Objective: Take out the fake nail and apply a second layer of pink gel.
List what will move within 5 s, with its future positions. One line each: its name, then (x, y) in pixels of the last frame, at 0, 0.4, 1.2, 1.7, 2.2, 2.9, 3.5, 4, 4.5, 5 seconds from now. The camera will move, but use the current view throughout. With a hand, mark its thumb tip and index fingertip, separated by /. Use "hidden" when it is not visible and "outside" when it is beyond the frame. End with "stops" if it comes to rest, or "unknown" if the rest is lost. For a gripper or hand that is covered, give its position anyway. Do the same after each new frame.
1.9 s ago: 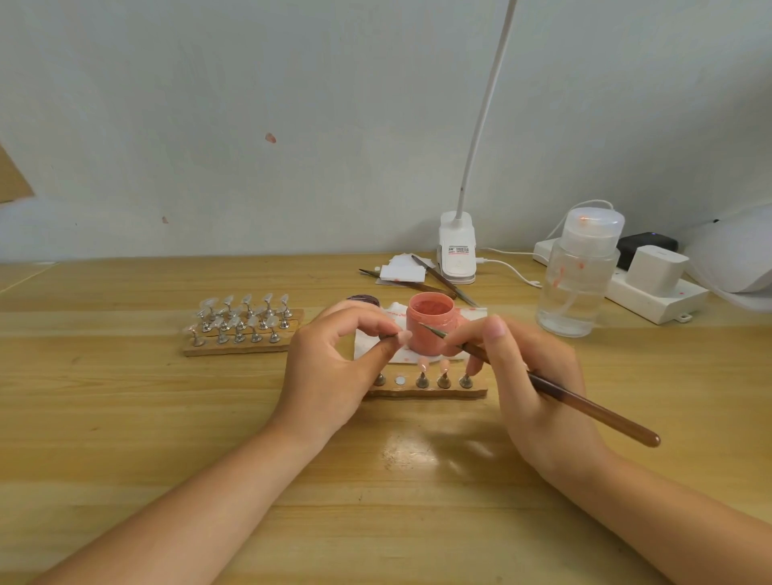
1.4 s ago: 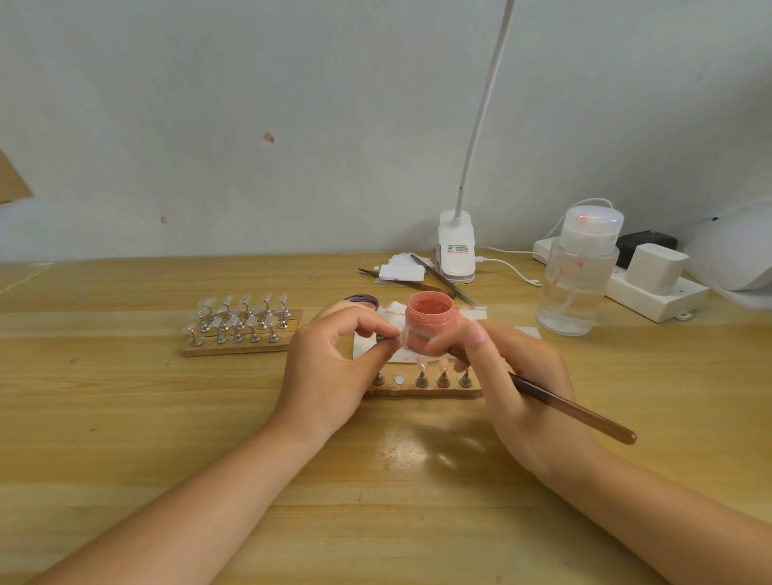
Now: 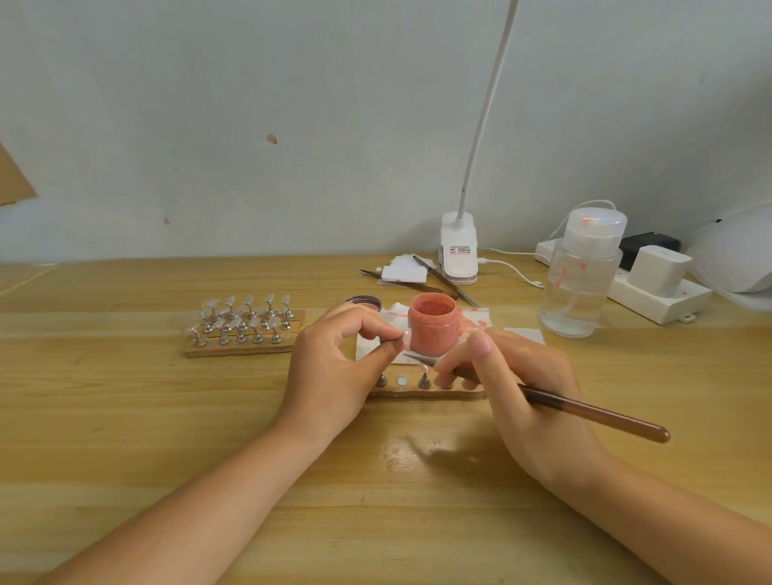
brown-handled nail brush: (538, 396) (521, 383) (534, 396) (534, 399) (528, 391) (552, 381) stops
fake nail on metal stand: (398, 339) (397, 335) (400, 336) (401, 336) (401, 338) (404, 369) (403, 374) stops
left hand: (403, 339)/(402, 338) (408, 336)/(413, 325) (405, 338)/(412, 323) (403, 339)/(411, 323) (405, 340)/(410, 327) (418, 368)/(411, 370) (420, 376)/(407, 344) (417, 391)/(410, 342) (390, 382)/(383, 373) (393, 370)/(391, 372)
right hand: (473, 331)/(434, 374) (465, 329)/(441, 321) (477, 326)/(435, 361) (481, 323)/(437, 371) (475, 321)/(434, 370) (507, 315)/(453, 355) (502, 313)/(455, 356) (504, 312)/(457, 353) stops

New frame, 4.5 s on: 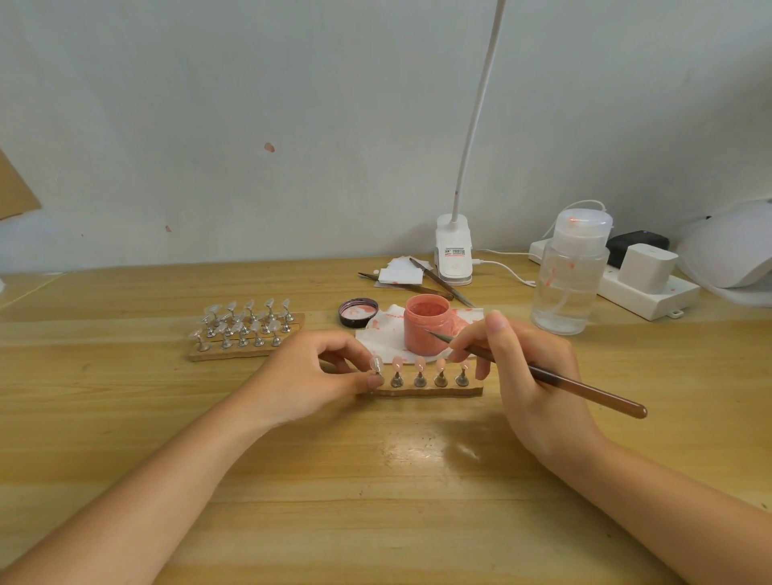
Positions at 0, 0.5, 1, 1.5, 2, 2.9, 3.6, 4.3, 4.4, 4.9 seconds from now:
brown-handled nail brush: (538, 373) (537, 371) (552, 344) (478, 246) (476, 249) (534, 360) (521, 390) (519, 386) (529, 386) (526, 384)
fake nail on metal stand: (376, 373) (380, 372) (395, 338) stops
left hand: (386, 381)/(379, 372) (389, 369)/(387, 372) (400, 342)/(408, 329) (405, 343)/(411, 328) (402, 341)/(409, 331) (400, 341)/(405, 330) (400, 342)/(408, 330) (405, 343)/(408, 335) (406, 343)/(409, 335) (410, 339)/(414, 334)
right hand: (491, 313)/(448, 351) (489, 312)/(449, 348) (491, 294)/(467, 325) (425, 235)/(459, 270) (430, 237)/(459, 273) (462, 295)/(442, 309) (467, 323)/(432, 364) (465, 325)/(434, 371) (472, 322)/(435, 367) (473, 322)/(432, 365)

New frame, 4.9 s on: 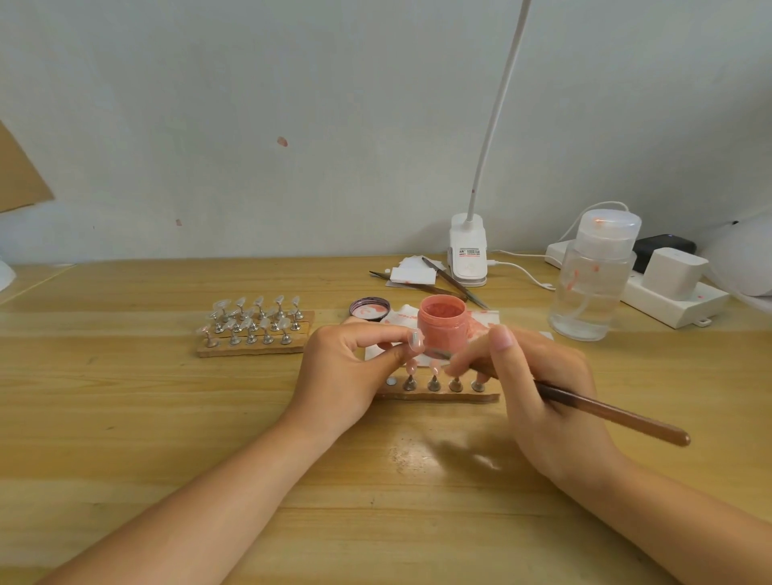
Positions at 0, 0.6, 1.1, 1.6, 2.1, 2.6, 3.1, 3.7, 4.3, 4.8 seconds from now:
brown-handled nail brush: (552, 393) (539, 397) (537, 398) (532, 401) (534, 400) (542, 395) (537, 396) (532, 405) (532, 398) (534, 392)
left hand: (426, 341)/(431, 336) (418, 342)/(427, 336) (415, 339)/(424, 328) (413, 342)/(421, 322) (414, 342)/(422, 324) (415, 342)/(422, 329) (417, 338)/(416, 339) stops
right hand: (497, 325)/(450, 370) (480, 329)/(441, 371) (478, 331)/(443, 372) (474, 332)/(438, 368) (478, 330)/(438, 371) (475, 329)/(442, 376) (459, 332)/(434, 354) (469, 333)/(435, 365) (469, 336)/(440, 371) (476, 332)/(440, 360)

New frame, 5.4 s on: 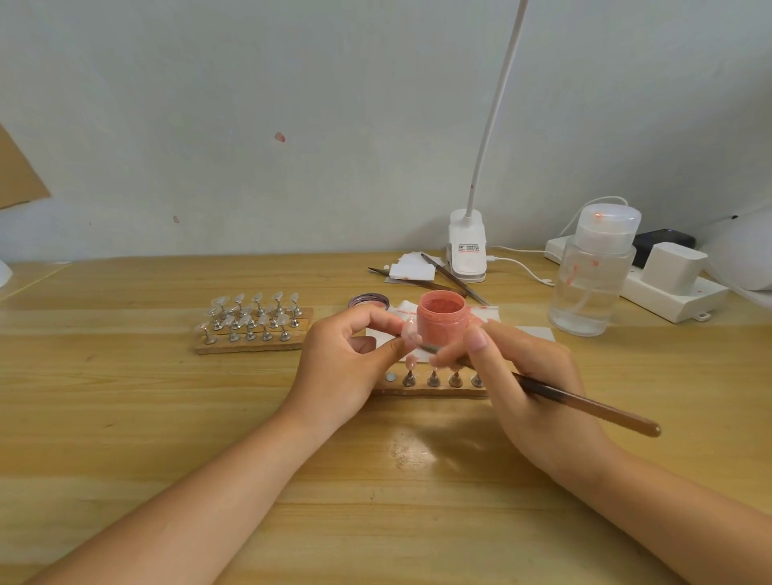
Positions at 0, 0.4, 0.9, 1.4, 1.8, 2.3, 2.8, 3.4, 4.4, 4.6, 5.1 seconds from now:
brown-handled nail brush: (538, 387) (539, 395) (551, 382) (529, 248) (462, 252) (518, 242) (568, 244) (545, 392) (543, 389) stops
right hand: (469, 325)/(436, 361) (466, 333)/(430, 372) (480, 321)/(456, 324) (474, 217)/(493, 271) (412, 247)/(448, 275) (483, 215)/(498, 264) (536, 197)/(506, 246) (494, 317)/(446, 366) (481, 320)/(445, 362) (478, 321)/(443, 364) (485, 318)/(442, 361)

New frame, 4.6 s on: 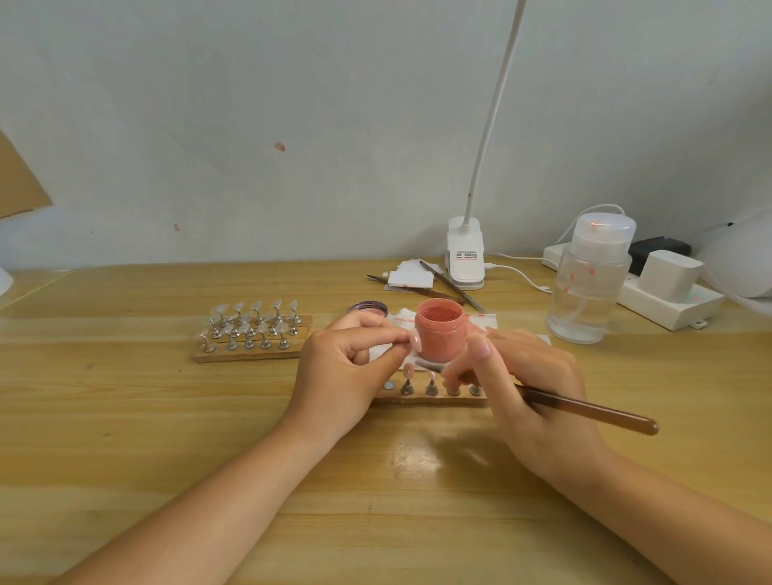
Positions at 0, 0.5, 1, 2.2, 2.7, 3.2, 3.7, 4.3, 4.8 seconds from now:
brown-handled nail brush: (537, 396) (538, 395) (541, 389) (532, 399) (531, 397) (520, 385) (534, 409) (522, 398) (524, 405)
left hand: (409, 342)/(420, 332) (411, 344)/(420, 333) (413, 340)/(419, 334) (407, 336)/(406, 338) stops
right hand: (474, 331)/(440, 373) (481, 328)/(439, 371) (480, 327)/(440, 367) (470, 331)/(433, 366) (472, 332)/(433, 368) (463, 335)/(454, 318) (473, 338)/(440, 381) (473, 334)/(438, 372) (473, 336)/(441, 373)

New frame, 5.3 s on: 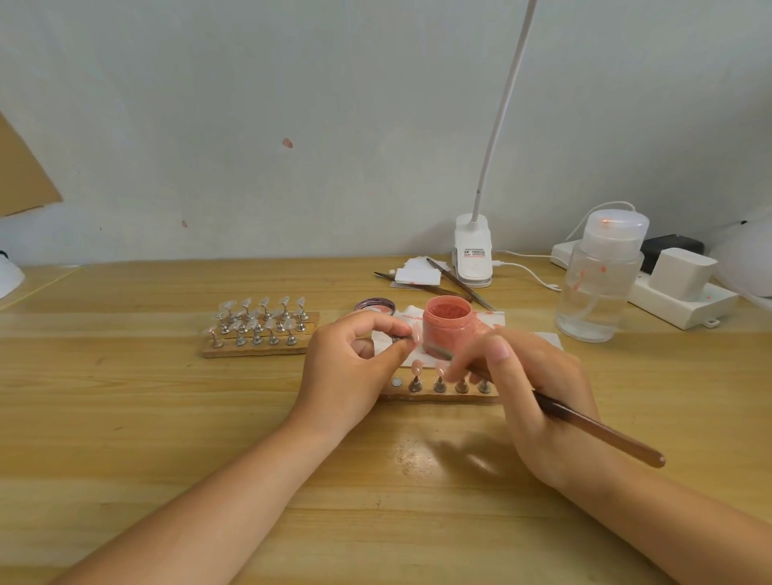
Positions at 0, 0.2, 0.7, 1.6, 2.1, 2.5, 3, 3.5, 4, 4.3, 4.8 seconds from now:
brown-handled nail brush: (544, 404) (544, 404) (530, 386) (533, 386) (547, 397) (517, 391) (525, 403) (531, 406) (531, 401) (524, 395) (538, 395)
left hand: (413, 336)/(410, 337) (412, 335)/(410, 336) (415, 332)/(422, 322) stops
right hand: (489, 331)/(448, 370) (486, 335)/(449, 384) (486, 324)/(445, 343) (492, 327)/(447, 351) (494, 327)/(451, 372) (475, 333)/(438, 359) (472, 335)/(444, 368) (479, 333)/(445, 371) (489, 329)/(443, 366) stops

